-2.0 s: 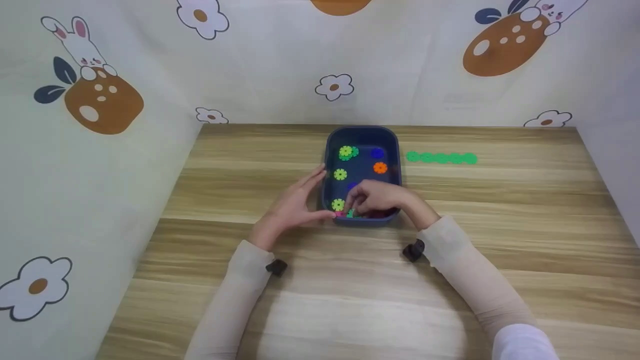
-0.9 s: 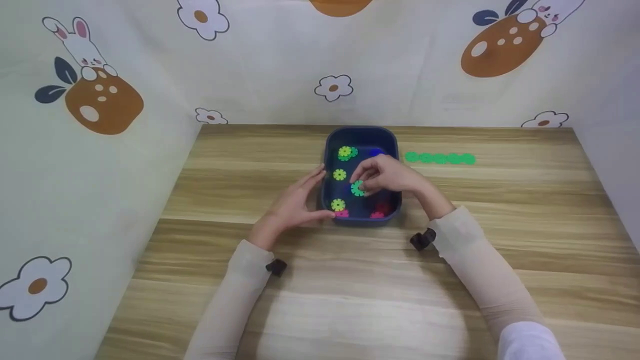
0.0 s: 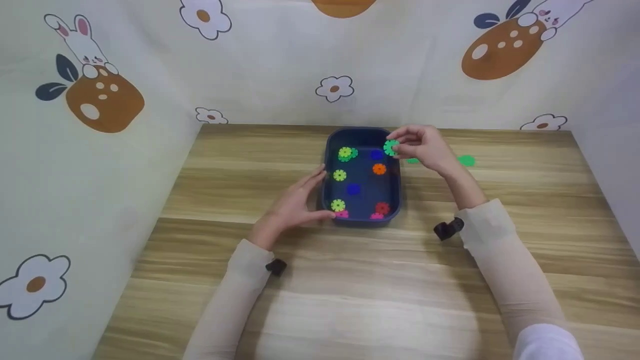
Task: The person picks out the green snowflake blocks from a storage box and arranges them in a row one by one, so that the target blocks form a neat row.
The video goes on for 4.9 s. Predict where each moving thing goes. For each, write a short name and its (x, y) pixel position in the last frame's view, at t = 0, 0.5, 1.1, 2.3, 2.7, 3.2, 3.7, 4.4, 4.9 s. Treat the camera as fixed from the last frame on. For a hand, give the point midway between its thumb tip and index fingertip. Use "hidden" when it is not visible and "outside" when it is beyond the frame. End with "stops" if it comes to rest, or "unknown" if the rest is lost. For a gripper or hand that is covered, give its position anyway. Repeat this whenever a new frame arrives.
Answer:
green snowflake block: (391, 148) (426, 131) (464, 133) (484, 156) (481, 159) stops
right hand: (387, 147) (421, 131) (459, 131) (484, 156) (481, 158) (487, 152) (469, 139) (410, 132) (372, 140)

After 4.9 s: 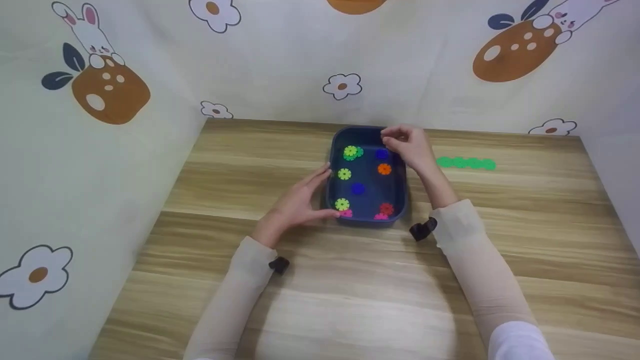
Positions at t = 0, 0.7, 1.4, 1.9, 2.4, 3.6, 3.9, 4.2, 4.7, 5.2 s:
green snowflake block: (358, 152) (358, 152) (357, 172) (358, 177) (357, 171) (393, 137) (435, 132) (476, 136) (505, 148) (509, 157)
right hand: (379, 140) (358, 150) (352, 171) (354, 181) (351, 172) (389, 136) (432, 131) (473, 136) (502, 146) (505, 155)

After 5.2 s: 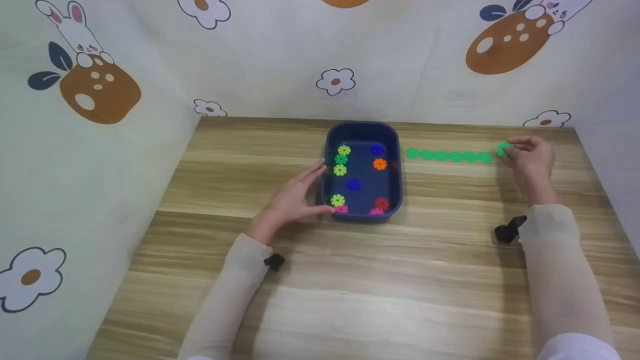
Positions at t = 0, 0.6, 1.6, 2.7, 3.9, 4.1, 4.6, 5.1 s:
right hand: (500, 148) (496, 153) (500, 147) (461, 134) (378, 139) (366, 143) (346, 157) (334, 169)

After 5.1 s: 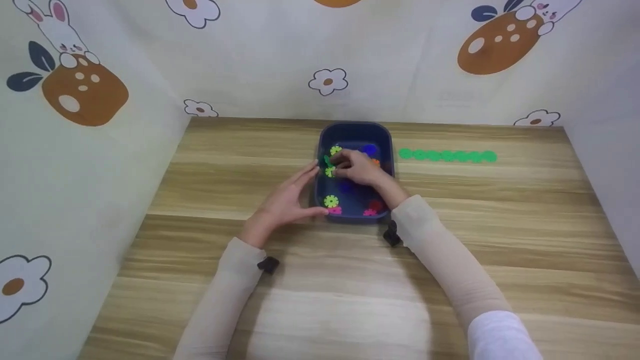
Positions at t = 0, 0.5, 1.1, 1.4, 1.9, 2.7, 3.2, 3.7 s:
green snowflake block: (326, 161) (325, 166) (323, 174) (323, 174) (325, 182) (331, 173) (359, 145) (407, 122)
right hand: (327, 170) (323, 177) (320, 179) (321, 178) (321, 180) (326, 172) (356, 143) (405, 121)

